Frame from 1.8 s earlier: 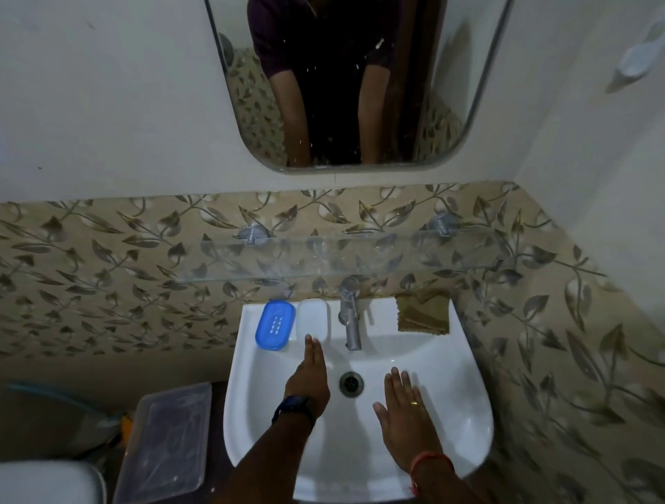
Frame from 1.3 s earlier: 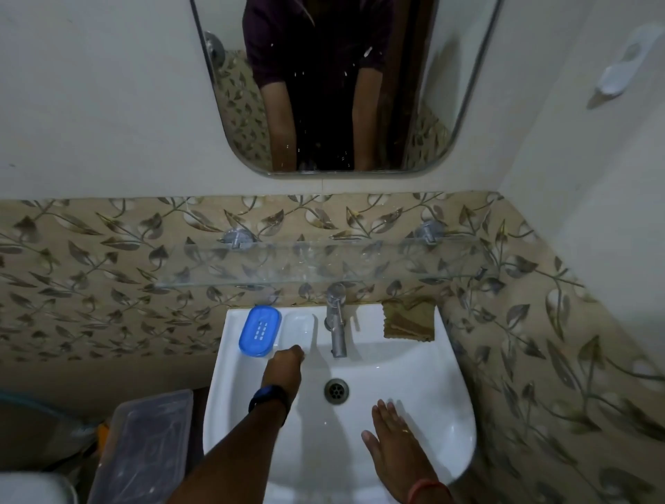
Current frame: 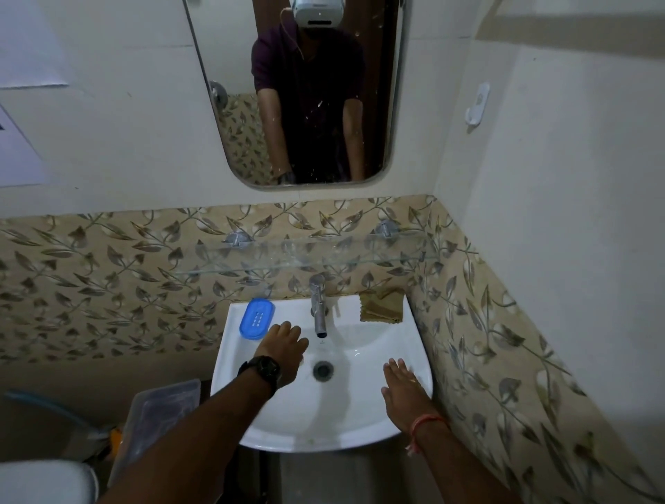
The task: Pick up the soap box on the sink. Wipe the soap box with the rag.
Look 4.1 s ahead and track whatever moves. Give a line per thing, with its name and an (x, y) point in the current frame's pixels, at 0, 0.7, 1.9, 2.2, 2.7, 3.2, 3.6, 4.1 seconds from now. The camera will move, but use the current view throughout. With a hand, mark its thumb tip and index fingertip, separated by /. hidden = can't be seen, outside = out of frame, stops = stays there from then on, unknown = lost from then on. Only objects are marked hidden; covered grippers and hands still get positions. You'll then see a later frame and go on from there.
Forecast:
white soap box: (295, 335) (303, 364) (296, 342) (312, 327) (312, 313) (305, 303) (302, 298) (297, 286)
olive-brown rag: (381, 307) (381, 307) (355, 342) (331, 308) (327, 296) (316, 284) (312, 282) (303, 290)
left hand: (297, 351)/(298, 340) (308, 359)/(291, 357) (310, 330)/(290, 302) (313, 301)/(317, 291) (308, 282)/(326, 284) (291, 272)/(321, 275) (284, 267)/(315, 271) (272, 250)/(301, 255)
right hand: (385, 381)/(389, 357) (374, 339)/(385, 316) (345, 345)/(358, 337) (319, 315)/(322, 307) (312, 292)/(306, 308) (300, 288)/(297, 299) (302, 291)/(299, 302) (307, 302)/(299, 312)

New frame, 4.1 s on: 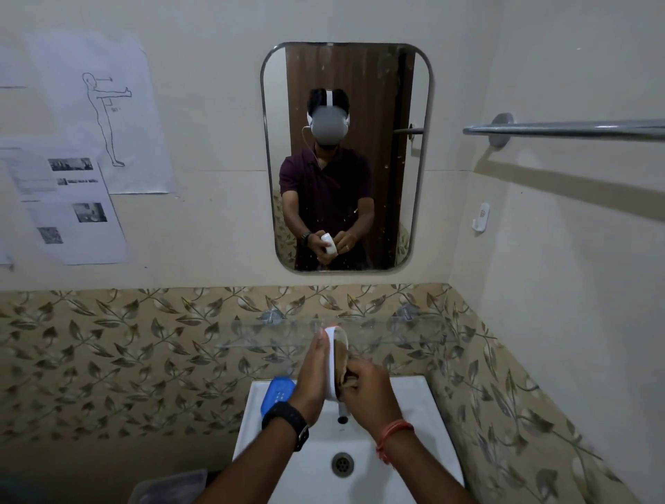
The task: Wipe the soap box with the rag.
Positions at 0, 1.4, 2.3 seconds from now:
white soap box: (335, 363) (337, 395) (332, 396)
olive-brown rag: (342, 366) (350, 380) (343, 384)
left hand: (322, 328)/(342, 333) (328, 360)/(355, 367) (322, 362)/(346, 370)
right hand: (346, 378)/(340, 387) (337, 373)/(332, 383) (329, 381)/(337, 403)

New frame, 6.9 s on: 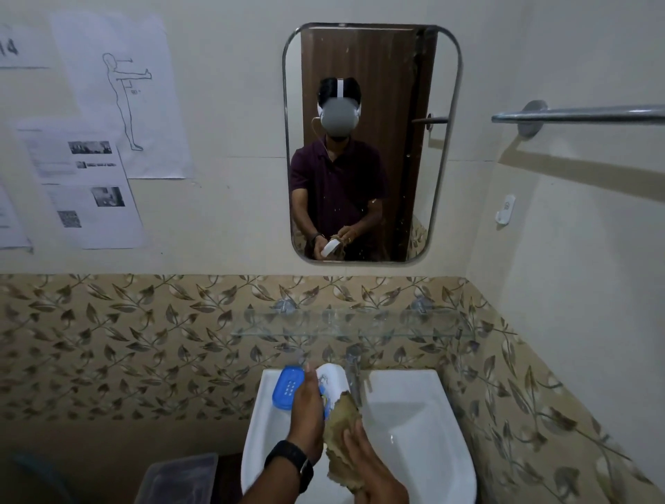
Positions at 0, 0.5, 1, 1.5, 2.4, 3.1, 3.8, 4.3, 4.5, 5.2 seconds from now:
white soap box: (332, 387) (357, 362) (364, 361) (382, 361) (400, 368) (391, 371) (382, 373) (381, 387) (379, 385) (371, 374)
olive-brown rag: hidden (384, 394) (391, 388) (401, 399) (417, 406) (405, 398) (402, 361) (394, 367) (379, 378) (388, 364)
left hand: (314, 358)/(330, 373) (330, 364)/(343, 359) (341, 364)/(356, 359) (364, 366)/(378, 360) (405, 391)/(414, 391) unknown

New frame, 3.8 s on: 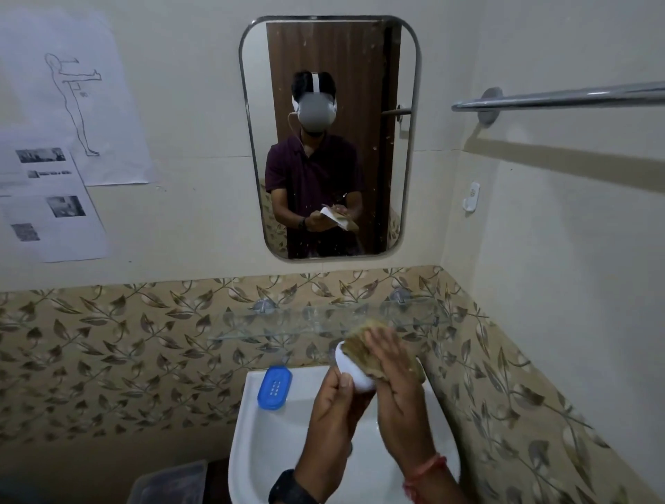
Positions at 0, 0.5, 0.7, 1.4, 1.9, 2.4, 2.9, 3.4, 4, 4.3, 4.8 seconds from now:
white soap box: (355, 367) (357, 380) (355, 378) (345, 368) (350, 390) (344, 393) (332, 383) (316, 360) (334, 370) (340, 385) (316, 417)
olive-brown rag: (374, 353) (367, 360) (353, 371) (361, 357) (357, 368) (349, 376) (345, 361) (336, 409) (355, 449) (374, 430) (356, 455)
left hand: (361, 370)/(358, 353) (328, 372)/(329, 354) (309, 389)/(330, 368) (346, 375)/(354, 365) (345, 386)/(352, 399) (337, 383)/(348, 389) (315, 380)/(315, 405) (317, 399)/(325, 404) (312, 431)/(340, 399) (310, 425)/(333, 423) (270, 375)/(315, 373)
right hand: (373, 368)/(363, 333) (361, 376)/(343, 336) (356, 393)/(333, 354) (364, 374)/(358, 331) (374, 368)/(343, 353) (370, 366)/(337, 348) (361, 349)/(332, 334) (337, 386)/(320, 372) (362, 415)/(342, 408) (355, 391)/(349, 390) (340, 418)/(332, 414)

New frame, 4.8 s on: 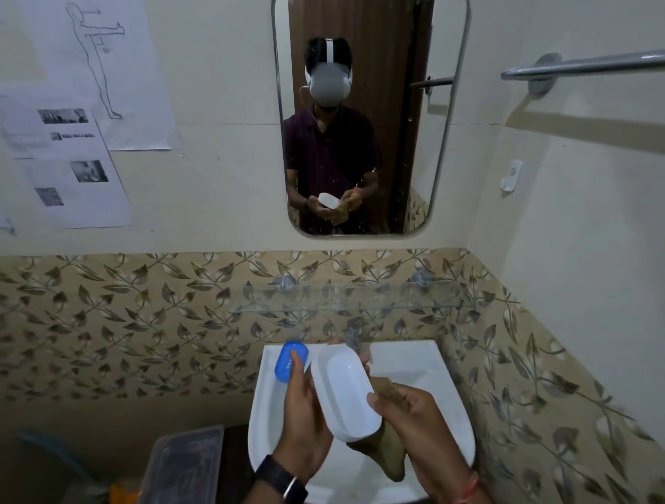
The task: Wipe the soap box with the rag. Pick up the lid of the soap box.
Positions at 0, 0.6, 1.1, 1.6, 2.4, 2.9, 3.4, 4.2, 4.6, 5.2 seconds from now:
white soap box: (345, 393) (317, 388) (314, 412) (291, 390) (300, 392) (328, 364) (326, 355) (324, 343) stops
blue perforated soap box lid: (291, 361) (291, 361) (291, 361) (291, 361) (291, 361) (291, 361) (291, 361) (291, 361) (300, 361) (318, 361)
olive-brown rag: (384, 431) (390, 431) (332, 395) (306, 416) (311, 383) (381, 410) hidden hidden hidden hidden
left hand: (301, 349)/(343, 349) (289, 344)/(317, 340) (313, 347)/(328, 356) (282, 339)/(311, 348) (293, 338)/(307, 351) (315, 342)/(318, 345) unknown
right hand: (368, 395)/(361, 391) (388, 399)/(378, 386) (330, 382)/(325, 366) (299, 394)/(292, 406) (308, 396)/(302, 401) (384, 402)/(375, 398) unknown

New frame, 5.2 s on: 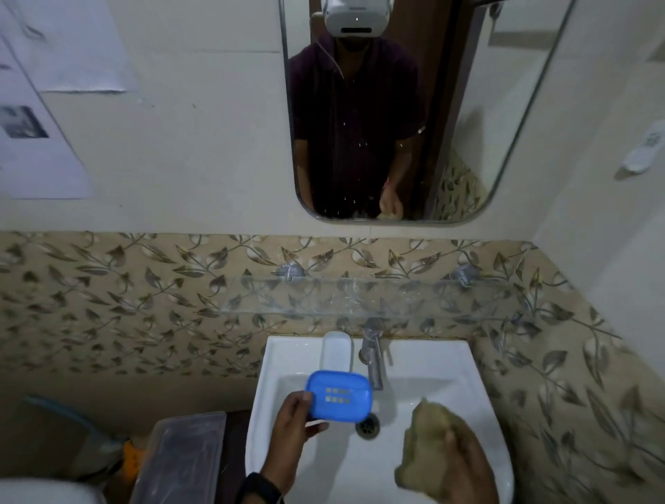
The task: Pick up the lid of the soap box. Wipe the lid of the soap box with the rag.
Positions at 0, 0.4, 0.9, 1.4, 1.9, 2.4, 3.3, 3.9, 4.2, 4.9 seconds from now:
blue perforated soap box lid: (330, 388) (356, 414) (358, 411) (351, 393) (356, 405) (355, 405) (337, 378) (337, 401) stops
olive-brown rag: hidden (407, 404) (378, 400) (372, 450) (372, 468) (381, 477) (349, 457) (369, 454) (355, 458) (348, 450)

